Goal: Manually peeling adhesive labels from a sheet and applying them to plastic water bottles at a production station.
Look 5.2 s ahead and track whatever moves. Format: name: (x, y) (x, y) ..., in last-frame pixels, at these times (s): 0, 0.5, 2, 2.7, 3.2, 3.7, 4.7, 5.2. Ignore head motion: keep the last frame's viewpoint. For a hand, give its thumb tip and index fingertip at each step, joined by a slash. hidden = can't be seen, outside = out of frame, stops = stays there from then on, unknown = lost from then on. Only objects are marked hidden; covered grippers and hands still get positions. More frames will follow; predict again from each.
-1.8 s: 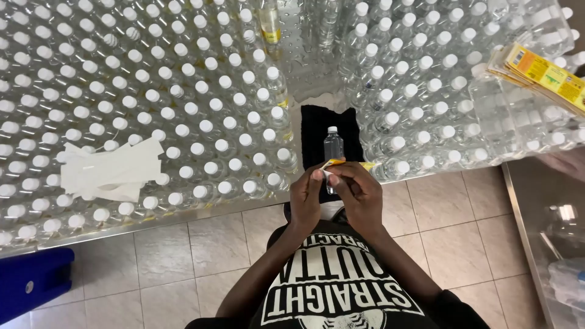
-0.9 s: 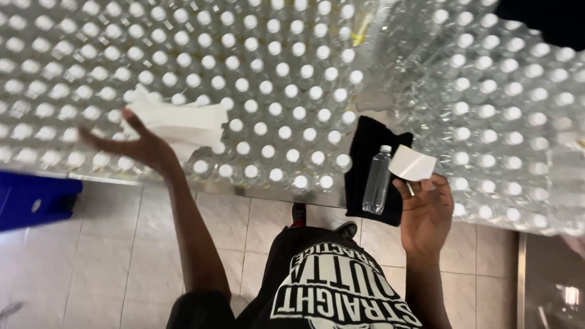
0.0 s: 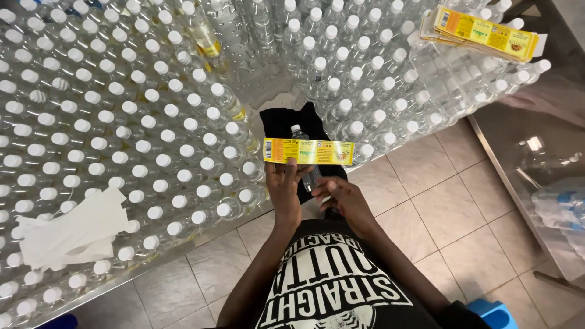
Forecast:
clear water bottle with white cap: (304, 159) (304, 159) (304, 159) (304, 159) (303, 153) (286, 170) (309, 175) (361, 148)
yellow adhesive label: (308, 152) (321, 183) (312, 173) (311, 176) (310, 172) (316, 173) (314, 151) (314, 139)
left hand: (293, 160)/(274, 145) (321, 174)/(299, 145) (304, 171)/(300, 176) (302, 176)/(298, 177) (296, 178)/(291, 176) (278, 156)/(261, 148) (332, 183)/(313, 150) (336, 175)/(324, 153)
right hand: (329, 182)/(315, 181) (327, 175)/(331, 165) (317, 164)/(323, 168) (316, 169)/(323, 170) (314, 173)/(334, 158) (315, 183)/(336, 142) (317, 192)/(316, 163) (343, 164)/(372, 140)

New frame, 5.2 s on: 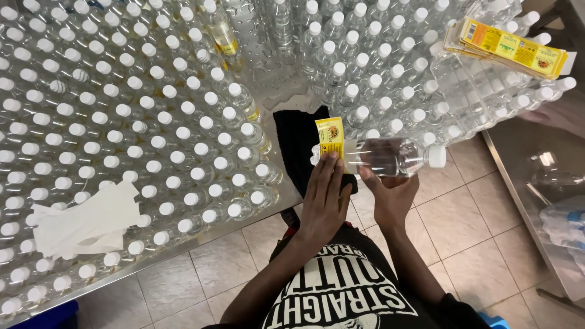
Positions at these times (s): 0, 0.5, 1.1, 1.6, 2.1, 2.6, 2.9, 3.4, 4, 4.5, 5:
clear water bottle with white cap: (379, 157) (374, 192) (363, 177) (258, 59) (231, 50) stops
clear water bottle with white cap: hidden hidden hidden hidden hidden hidden (289, 56) (314, 162) (320, 160) stops
yellow adhesive label: (331, 144) (338, 158) (333, 156) (251, 68) (234, 66) (237, 62) stops
yellow adhesive label: hidden hidden hidden hidden hidden hidden hidden hidden (516, 47) (516, 47) (529, 48)
left hand: (352, 182)/(342, 160) (342, 181)/(338, 163) (333, 175)/(307, 139) (258, 213)/(238, 188) (229, 205)/(212, 186) (233, 203)/(221, 184) (249, 203)/(243, 183) (281, 209)/(280, 189) (319, 202)/(321, 182) (358, 201)/(361, 182) (365, 205)/(365, 186)
right hand: (359, 172)/(389, 149) (363, 220)/(380, 181) (355, 198)/(364, 161) (252, 65)/(264, 40) (232, 67)/(238, 31) (274, 32)/(277, 2) (280, 66)/(307, 32) (300, 148)/(311, 132) (362, 115)/(367, 99) (509, 67)/(505, 53) (521, 62)/(520, 58)

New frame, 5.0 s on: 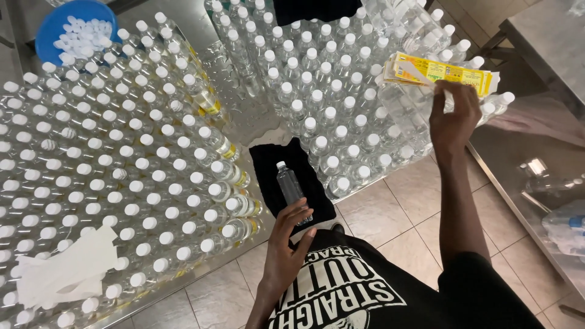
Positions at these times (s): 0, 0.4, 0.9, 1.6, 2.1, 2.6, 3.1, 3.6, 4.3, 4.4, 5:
yellow adhesive label: (444, 75) (300, 181) (290, 199) (273, 215) (271, 214) (271, 221) (279, 209) (259, 221) (289, 195) (301, 183) (240, 197)
white backing paper strip: hidden (301, 181) (294, 198) (280, 215) (280, 212) (280, 218) (289, 205) (266, 224) (113, 237) (86, 248) (70, 261)
left hand: (313, 230)/(312, 211) (277, 197)/(263, 171) (279, 201)/(279, 190) (267, 216)/(273, 208) (246, 208)/(247, 195) (266, 215)/(253, 192) (261, 228)/(271, 202) (248, 217)/(270, 204) (55, 263)/(60, 243) (27, 282)/(30, 263) (187, 240)/(227, 227)
right hand: (441, 87)/(438, 84) (320, 185)/(316, 171) (286, 204)/(289, 185) (277, 212)/(273, 205) (299, 210)/(291, 209) (288, 216)/(289, 207) (292, 206)/(291, 203) (266, 226)/(263, 221) (324, 191)/(320, 185) (323, 191)/(319, 184) (263, 231)/(252, 235)

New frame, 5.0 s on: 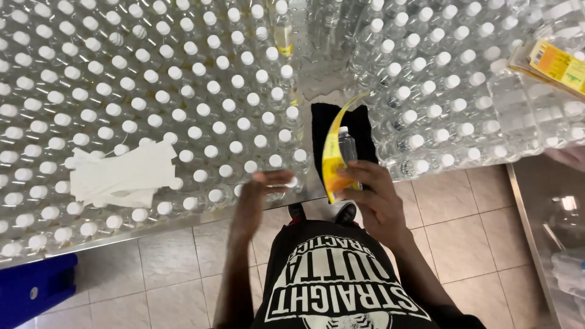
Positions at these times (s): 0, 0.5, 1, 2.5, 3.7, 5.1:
clear water bottle with white cap: (347, 155) (347, 155) (347, 155) (347, 155) (340, 165) (354, 166)
yellow adhesive label: (335, 151) (365, 164) (387, 165) (363, 171) (401, 172) (400, 180)
left hand: (256, 179)/(290, 177) (332, 167)/(333, 158) (359, 171)/(357, 172) (344, 178)/(341, 181) (345, 156)/(320, 132) (383, 178)/(362, 144)
right hand: (350, 192)/(336, 193) (397, 191)/(384, 189) (381, 182)/(374, 177) (359, 175)/(364, 176) (370, 198)/(379, 152) (370, 201)/(379, 160)

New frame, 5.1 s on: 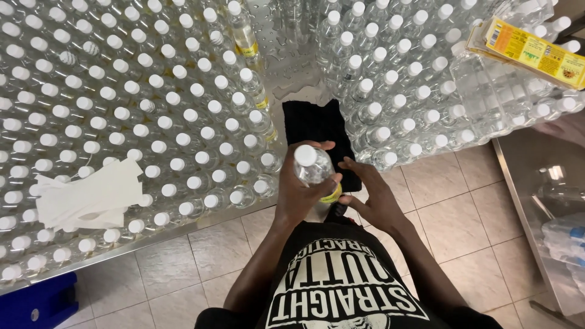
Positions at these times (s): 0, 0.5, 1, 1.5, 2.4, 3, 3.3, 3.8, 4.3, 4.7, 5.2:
clear water bottle with white cap: (314, 168) (382, 150) (373, 184) (365, 180) (256, 53) (250, 52) stops
clear water bottle with white cap: hidden hidden hidden hidden hidden hidden outside (299, 78) (326, 155) stops
yellow adhesive label: (332, 192) (337, 142) (341, 179) (331, 181) (257, 68) stops
left hand: (342, 178)/(319, 145) (369, 188)/(364, 166) (361, 195)/(341, 152) (348, 194)/(330, 161) (269, 204)/(227, 179) (256, 193)/(230, 169) (245, 191)/(231, 170) (210, 43)/(209, 10) (219, 46)/(229, 25) (223, 47)/(222, 12) (292, 174)/(290, 150)
right hand: (338, 200)/(344, 157) (365, 154)/(390, 134) (340, 196)/(368, 154) (340, 207)/(352, 158) (248, 66)/(261, 32) outside outside (290, 80)/(333, 50) (314, 137)/(332, 122) (308, 137)/(325, 121) (463, 95)/(461, 77)

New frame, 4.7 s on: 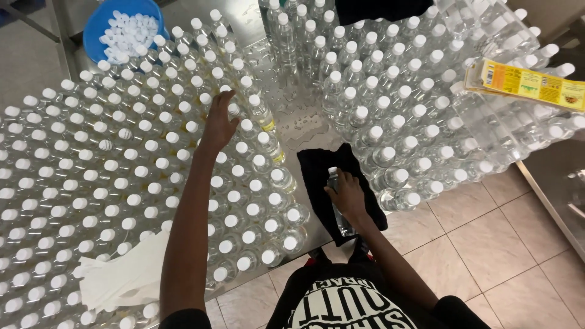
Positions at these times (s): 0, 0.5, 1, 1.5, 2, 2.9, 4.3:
yellow adhesive label: hidden (548, 94) (546, 92) (410, 218) (389, 233) (325, 236) (316, 261)
left hand: (238, 119)/(234, 91) (318, 235)/(313, 211) (385, 247)/(388, 231) (382, 214)/(368, 194) (375, 226)/(372, 217) (292, 219)/(278, 203) (298, 249)/(315, 233)
right hand: (324, 186)/(338, 168) (469, 136)/(463, 121) (535, 101)/(527, 93) (408, 211)/(401, 197) (371, 234)/(378, 211) (372, 232)/(364, 229) (324, 256)/(317, 250)

